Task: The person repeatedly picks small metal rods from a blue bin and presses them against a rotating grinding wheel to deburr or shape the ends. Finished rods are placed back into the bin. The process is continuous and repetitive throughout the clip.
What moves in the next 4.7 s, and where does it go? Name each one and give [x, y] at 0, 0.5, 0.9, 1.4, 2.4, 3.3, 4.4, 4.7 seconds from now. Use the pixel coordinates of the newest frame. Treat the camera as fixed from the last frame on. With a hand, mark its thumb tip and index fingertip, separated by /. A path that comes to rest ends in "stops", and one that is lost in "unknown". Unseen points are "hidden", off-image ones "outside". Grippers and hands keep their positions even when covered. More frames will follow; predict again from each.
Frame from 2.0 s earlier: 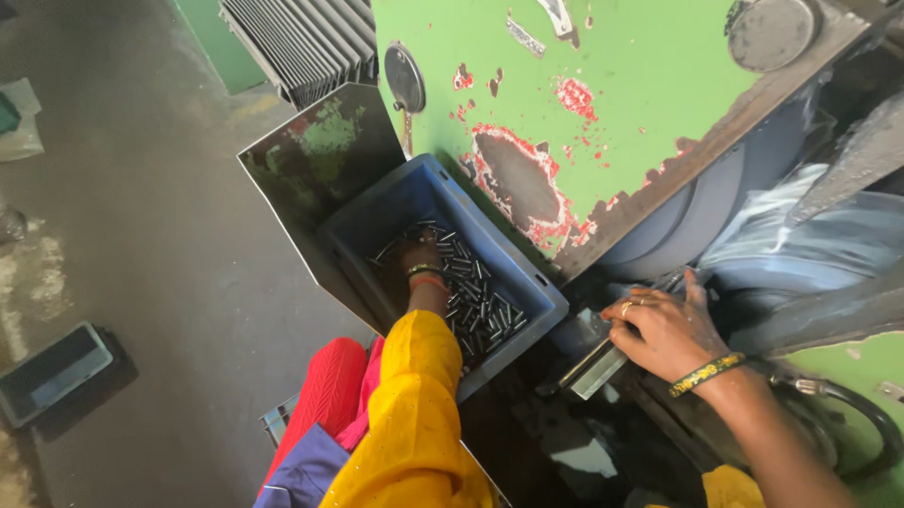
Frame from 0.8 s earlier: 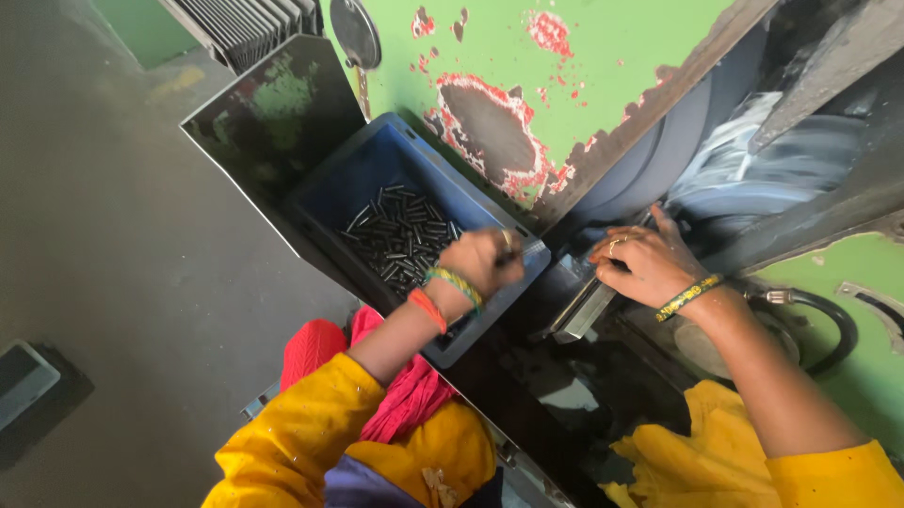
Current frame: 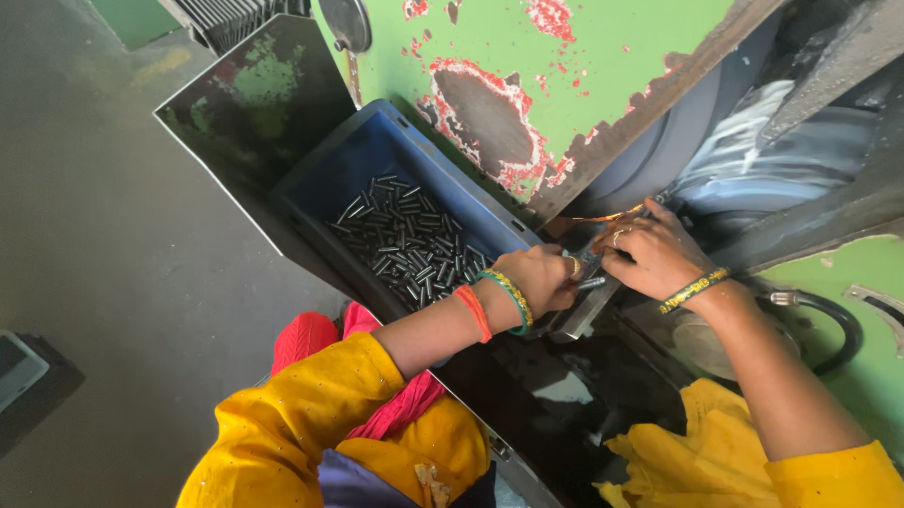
handful of small metal rods: [583, 282] [591, 265] [556, 269] [565, 275] [565, 279] [552, 285] hidden hidden
left hand: [572, 294]/[576, 279] [585, 280]/[577, 271] [559, 284]/[573, 260] [565, 270]/[577, 269] [558, 280]/[579, 271] [568, 302]/[569, 259] [458, 274]/[430, 213] [447, 279]/[434, 212]
right hand: [608, 261]/[600, 253] [606, 255]/[590, 242] [599, 278]/[592, 267] [588, 297]/[587, 273] [588, 283]/[589, 260] [599, 262]/[592, 260] [594, 270]/[594, 255] [594, 273]/[594, 258]

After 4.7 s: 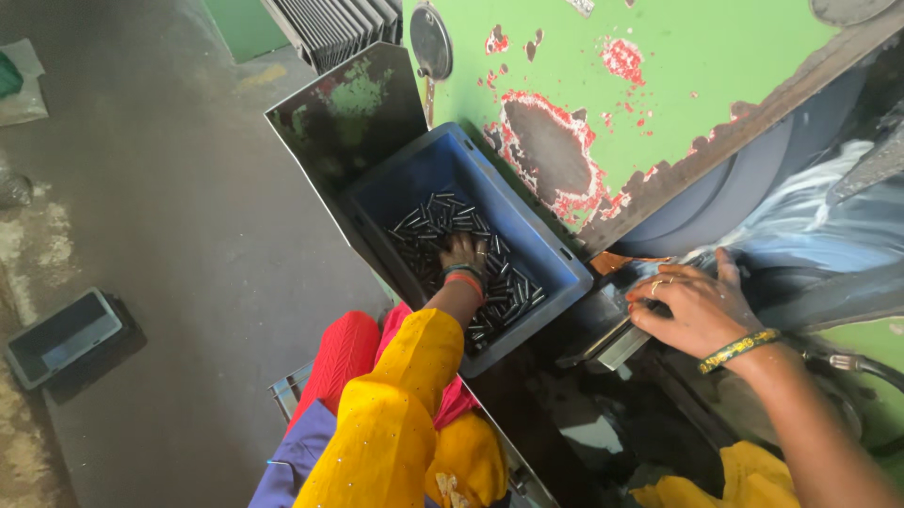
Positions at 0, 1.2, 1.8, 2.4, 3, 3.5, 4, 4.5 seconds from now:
handful of small metal rods: hidden [491, 242] [502, 268] [595, 295] [605, 303] [505, 282] [575, 304] [600, 324]
left hand: [483, 303]/[480, 237] [486, 222]/[498, 227] [501, 243]/[520, 244] [630, 304]/[615, 298] [622, 296]/[616, 304] [508, 249]/[521, 251] [586, 291]/[589, 286] [610, 320]/[620, 316]

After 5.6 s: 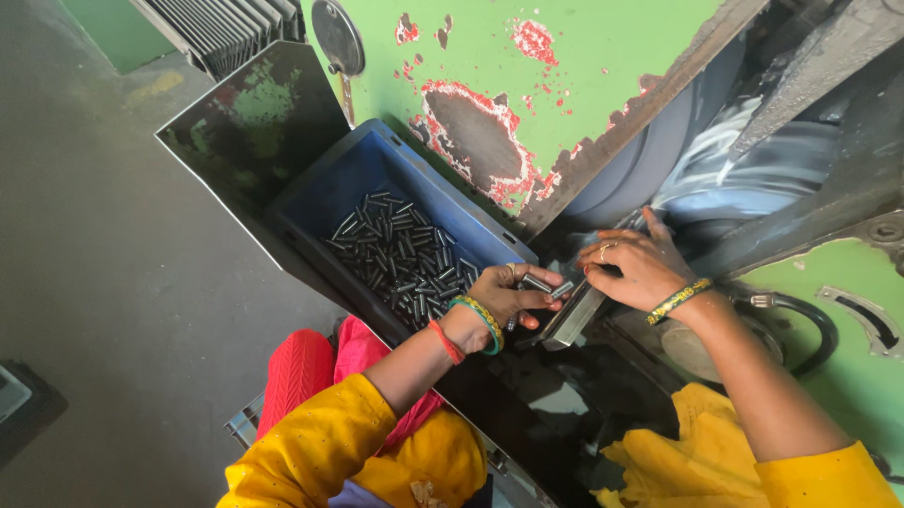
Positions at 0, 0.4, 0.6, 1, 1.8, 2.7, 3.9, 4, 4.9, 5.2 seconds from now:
handful of small metal rods: [544, 286] [550, 289] [551, 288] [518, 291] [541, 298] [539, 295] [559, 287] [555, 290] [505, 270] [564, 300]
left hand: [549, 298]/[558, 281] [567, 302]/[569, 289] [555, 265]/[574, 276] [518, 257]/[538, 266] [545, 300]/[553, 293] [545, 284]/[570, 262] [565, 283]/[572, 272] [563, 291]/[571, 277] [513, 265]/[517, 242] [563, 294]/[564, 267]
right hand: [590, 279]/[584, 269] [591, 269]/[584, 263] [574, 295]/[577, 264] [579, 292]/[580, 275] [580, 292]/[584, 274] [578, 296]/[579, 268] [590, 275]/[586, 266] [590, 274]/[584, 263] [586, 283]/[578, 272] [590, 274]/[583, 268]

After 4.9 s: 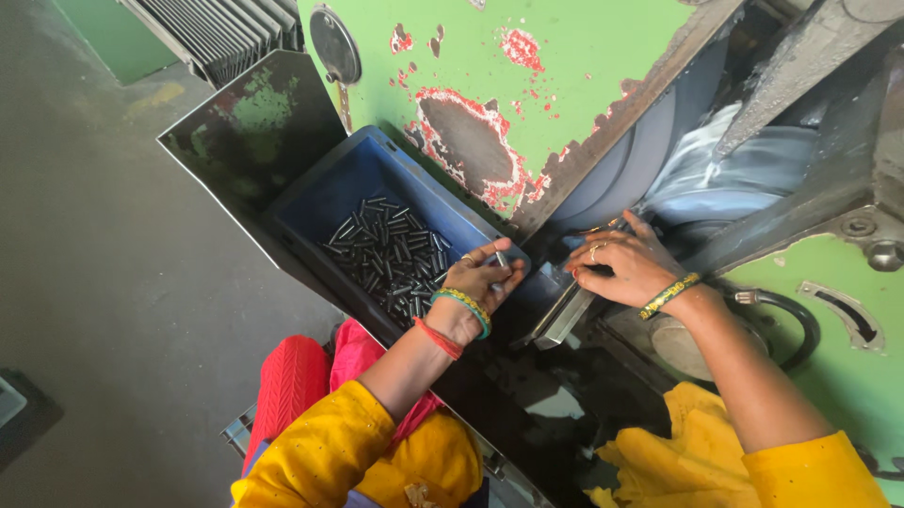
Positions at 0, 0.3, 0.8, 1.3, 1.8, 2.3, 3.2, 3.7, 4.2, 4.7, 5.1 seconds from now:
handful of small metal rods: [500, 270] [558, 298] [551, 278] [532, 277] [552, 270] [557, 278] hidden hidden hidden hidden hidden
left hand: [508, 265]/[512, 242] [556, 291]/[557, 266] [552, 269]/[564, 246] [549, 292]/[553, 249] [547, 271]/[566, 256] [561, 284]/[564, 271] [556, 367]/[543, 326] [559, 343]/[575, 314] [571, 321]/[580, 290] [572, 324]/[576, 291] [568, 331]/[576, 293]
right hand: [579, 281]/[572, 271] [583, 272]/[577, 268] [570, 283]/[575, 258] [579, 272]/[576, 264] [582, 266]/[578, 261] [586, 261]/[582, 257] [596, 263]/[587, 264] [592, 266]/[589, 261] [603, 284]/[590, 257] [599, 300]/[577, 280] [603, 303]/[579, 283]

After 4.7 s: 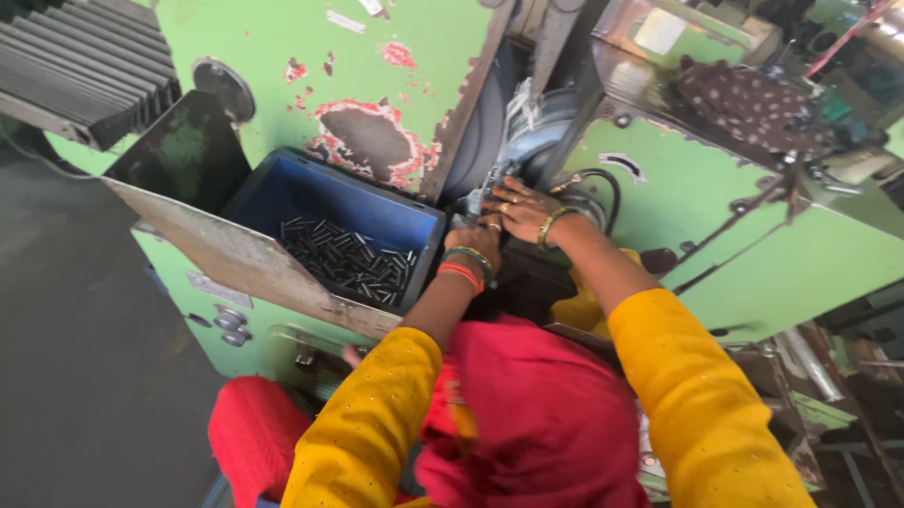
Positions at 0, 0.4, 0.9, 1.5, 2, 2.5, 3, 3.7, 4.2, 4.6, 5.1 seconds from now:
blue plastic bin: [336, 236] [336, 236] [336, 236] [336, 236] [336, 235] [354, 256] [337, 179] [343, 243] [342, 248] [348, 234] [348, 234]
left hand: [490, 243]/[484, 223] [490, 247]/[485, 223] [494, 243]/[486, 216] [480, 243]/[473, 216] [255, 200]/[236, 178] [275, 199]/[263, 182] [310, 77]/[289, 61] [257, 209]/[250, 199] [263, 214]/[262, 203] [395, 262]/[398, 254] [385, 265]/[388, 262]
right hand: [501, 222]/[481, 219] [503, 225]/[483, 221] [504, 220]/[486, 204] [497, 225]/[483, 203] [404, 272]/[412, 249] [421, 309]/[427, 309] [449, 300]/[454, 298] [432, 297]/[432, 294] [472, 245]/[455, 247] [506, 218]/[494, 206] [528, 212]/[519, 204]

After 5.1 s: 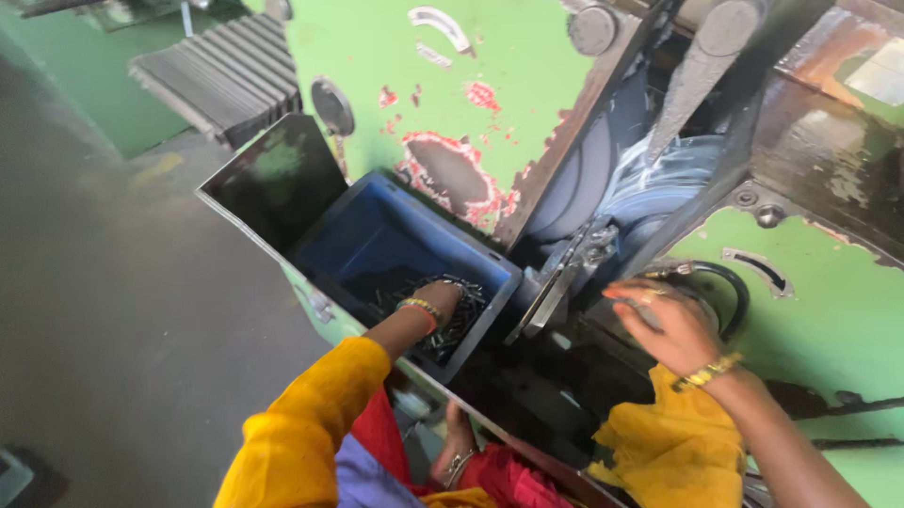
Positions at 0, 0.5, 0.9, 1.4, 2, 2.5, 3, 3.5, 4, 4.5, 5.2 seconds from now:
left hand: [450, 303]/[456, 300] [538, 292]/[535, 284] [523, 270]/[525, 252] [458, 308]/[458, 309] [459, 315]/[461, 317] [526, 283]/[526, 274] [481, 272]/[483, 268] [445, 296]/[445, 291] [542, 289]/[545, 282] [452, 301]/[454, 296] [494, 283]/[497, 277]
right hand: [618, 310]/[608, 294] [552, 270]/[545, 267] [545, 289]/[542, 278] [550, 280]/[542, 279] [552, 277]/[551, 278] [557, 270]/[554, 268] [551, 283]/[546, 278] [555, 274]/[552, 273] [551, 271]/[547, 268] [554, 278]/[551, 274] [565, 273]/[560, 272]

